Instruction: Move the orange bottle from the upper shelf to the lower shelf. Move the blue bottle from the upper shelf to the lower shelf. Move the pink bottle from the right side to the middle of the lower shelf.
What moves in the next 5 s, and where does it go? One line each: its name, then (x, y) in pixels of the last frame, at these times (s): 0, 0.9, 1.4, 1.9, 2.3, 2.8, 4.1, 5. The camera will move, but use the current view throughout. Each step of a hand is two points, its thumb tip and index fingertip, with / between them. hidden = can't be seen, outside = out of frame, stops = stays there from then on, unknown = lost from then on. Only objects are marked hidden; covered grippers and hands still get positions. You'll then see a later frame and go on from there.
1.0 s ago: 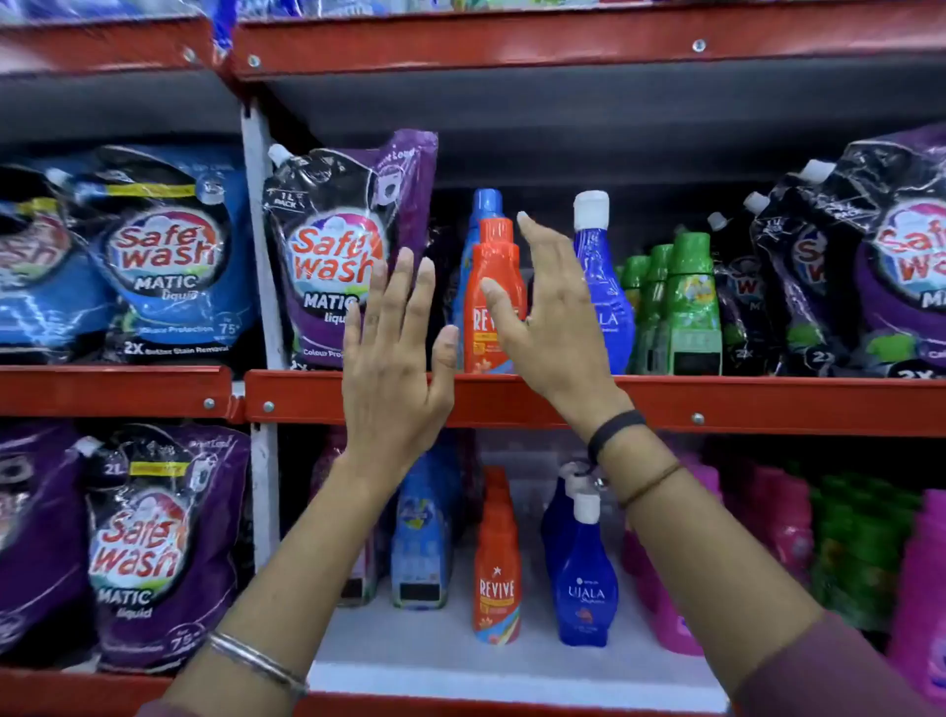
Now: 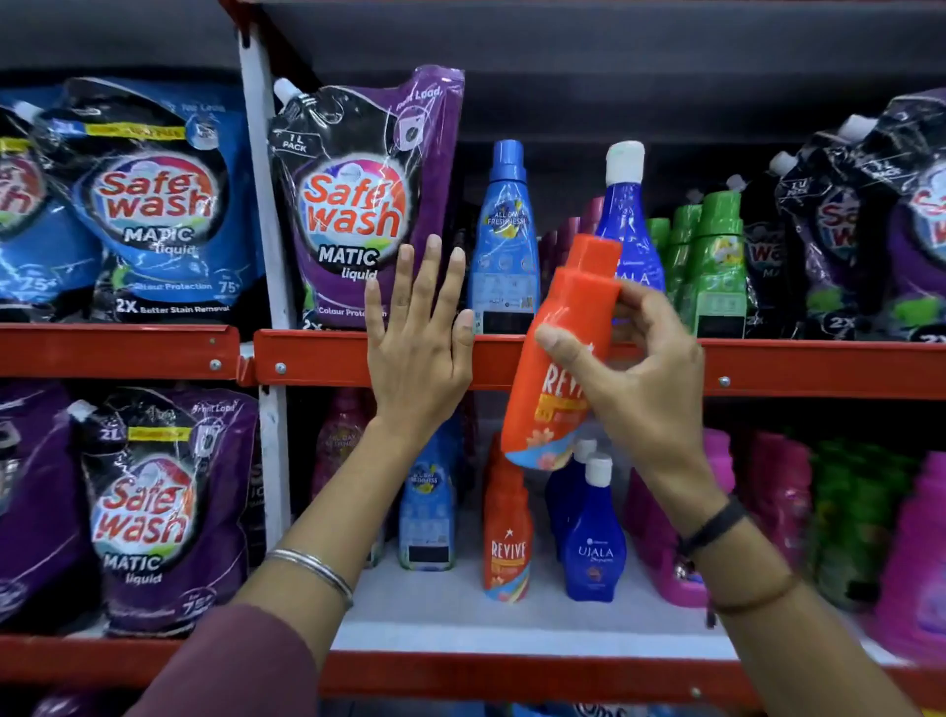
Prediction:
orange Revive bottle: (562, 355) (507, 560) (512, 567) stops
dark blue Ujala bottle: (628, 248) (628, 248) (628, 248) (620, 254) (727, 229) (655, 491) (613, 565) (613, 565)
pink Vanish bottle: (916, 562) (916, 562) (916, 562) (916, 562) (916, 562) (916, 562) (916, 562) (920, 542)
left hand: (462, 305)/(449, 246) (469, 309)/(455, 250) (511, 316)/(495, 253) (544, 308)/(527, 247) (545, 311)/(531, 250) (541, 311)/(529, 249) (614, 306)/(597, 245) (625, 308)/(612, 246)
right hand: (545, 324)/(594, 281) (484, 555)/(526, 514) (617, 416)/(637, 396) (597, 249)/(624, 230) (720, 211)/(756, 181) (649, 493)/(660, 454) (776, 513)/(790, 495) (856, 547)/outside

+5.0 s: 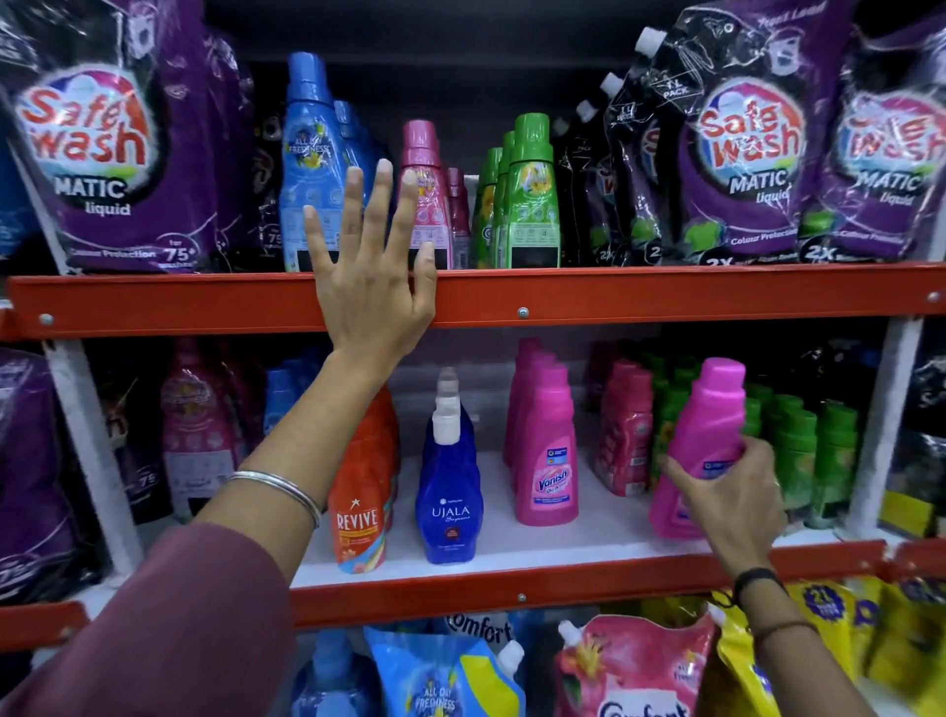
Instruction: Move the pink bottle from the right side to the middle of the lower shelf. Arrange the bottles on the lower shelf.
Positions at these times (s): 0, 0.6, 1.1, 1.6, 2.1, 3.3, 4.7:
pink Vanish bottle: (702, 449) (565, 464) stops
left hand: (420, 240)/(400, 173) (422, 241)/(401, 174) (466, 312)/(457, 249) (540, 483)/(533, 446) (525, 487)/(539, 461) (393, 491)/(434, 467) (283, 488)/(313, 452)
right hand: (663, 459)/(736, 444) (532, 475)/(600, 465) (550, 464)/(594, 472) (626, 480)/(598, 470) (628, 480)/(588, 469) (513, 486)/(477, 485) (420, 513)/(401, 498)

